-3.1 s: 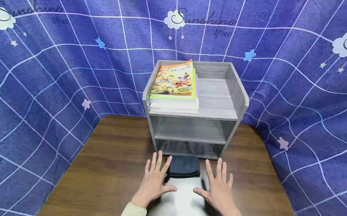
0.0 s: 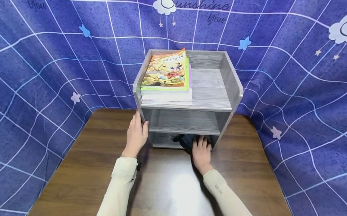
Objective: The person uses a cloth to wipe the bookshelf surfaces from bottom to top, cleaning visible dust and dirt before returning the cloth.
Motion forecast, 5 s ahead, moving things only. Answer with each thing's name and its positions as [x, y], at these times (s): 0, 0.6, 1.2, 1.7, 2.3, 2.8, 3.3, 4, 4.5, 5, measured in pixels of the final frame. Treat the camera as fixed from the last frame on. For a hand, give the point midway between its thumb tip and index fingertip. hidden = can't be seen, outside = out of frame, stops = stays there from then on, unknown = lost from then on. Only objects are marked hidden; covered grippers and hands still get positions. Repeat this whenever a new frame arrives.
dark gray folded cloth: [190, 142] [195, 140] [197, 140] [197, 140] [197, 140] [191, 139] [185, 139] [170, 138] [162, 138] [166, 138]
left hand: [139, 115] [140, 117] [141, 117] [142, 117] [143, 121] stops
right hand: [193, 143] [194, 143] [194, 147] [194, 144] [192, 143] [186, 144] [178, 145] [163, 144] [157, 146] [168, 140]

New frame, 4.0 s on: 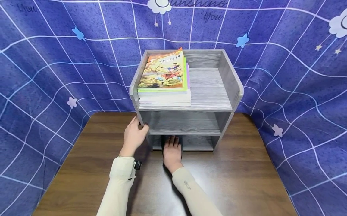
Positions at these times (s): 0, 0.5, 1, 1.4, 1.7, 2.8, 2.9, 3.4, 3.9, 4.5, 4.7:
dark gray folded cloth: [170, 140] [162, 140] [166, 140] [194, 140] [199, 140] [190, 140] [188, 140] [180, 140] [169, 140] [156, 140] [156, 141]
right hand: [163, 146] [157, 149] [168, 142] [191, 141] [195, 142] [183, 143] [181, 144] [171, 144] [161, 145] [153, 142] [152, 140]

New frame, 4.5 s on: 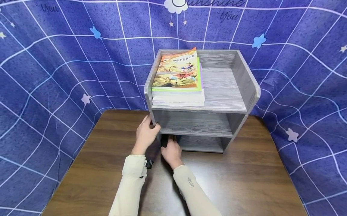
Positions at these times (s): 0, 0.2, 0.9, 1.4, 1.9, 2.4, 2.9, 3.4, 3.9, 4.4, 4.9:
dark gray folded cloth: [166, 139] [166, 140] [165, 139] [164, 139] [164, 140] [163, 139] [166, 143] [168, 140] [169, 140] [178, 140] [199, 141]
right hand: [162, 140] [162, 139] [159, 138] [160, 140] [161, 139] [157, 140] [165, 138] [168, 134] [169, 133] [179, 134] [199, 135]

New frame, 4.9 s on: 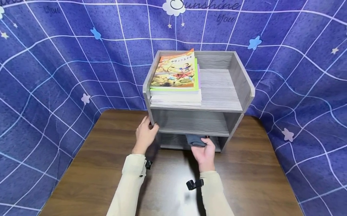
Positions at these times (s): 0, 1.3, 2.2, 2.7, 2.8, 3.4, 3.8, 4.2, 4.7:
dark gray folded cloth: [196, 140] [171, 139] [171, 138] [197, 139] [203, 141] [212, 144] [204, 141] [202, 147] [202, 147]
left hand: [153, 122] [153, 121] [153, 122] [153, 122] [153, 122] [153, 121] [153, 120] [152, 126] [171, 150]
right hand: [196, 134] [171, 134] [170, 132] [196, 135] [203, 135] [212, 137] [196, 144] [213, 136] [237, 97]

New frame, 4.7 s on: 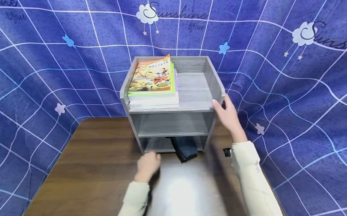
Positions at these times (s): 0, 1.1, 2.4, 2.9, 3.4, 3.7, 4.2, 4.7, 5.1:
dark gray folded cloth: [184, 148] hidden [201, 142] [202, 141] [205, 141] [204, 143] [198, 145] [193, 143] [188, 123]

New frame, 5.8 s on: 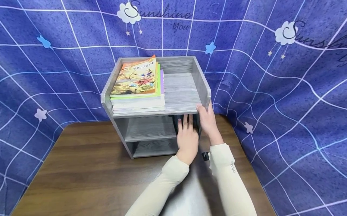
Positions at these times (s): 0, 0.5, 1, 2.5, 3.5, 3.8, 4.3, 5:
dark gray folded cloth: [185, 123] [185, 125] [187, 124] [156, 127] [146, 126] [184, 125] [188, 125] [170, 126]
left hand: [191, 129] [189, 131] [190, 126] [155, 130] [147, 130] [183, 128] [191, 131] [170, 133]

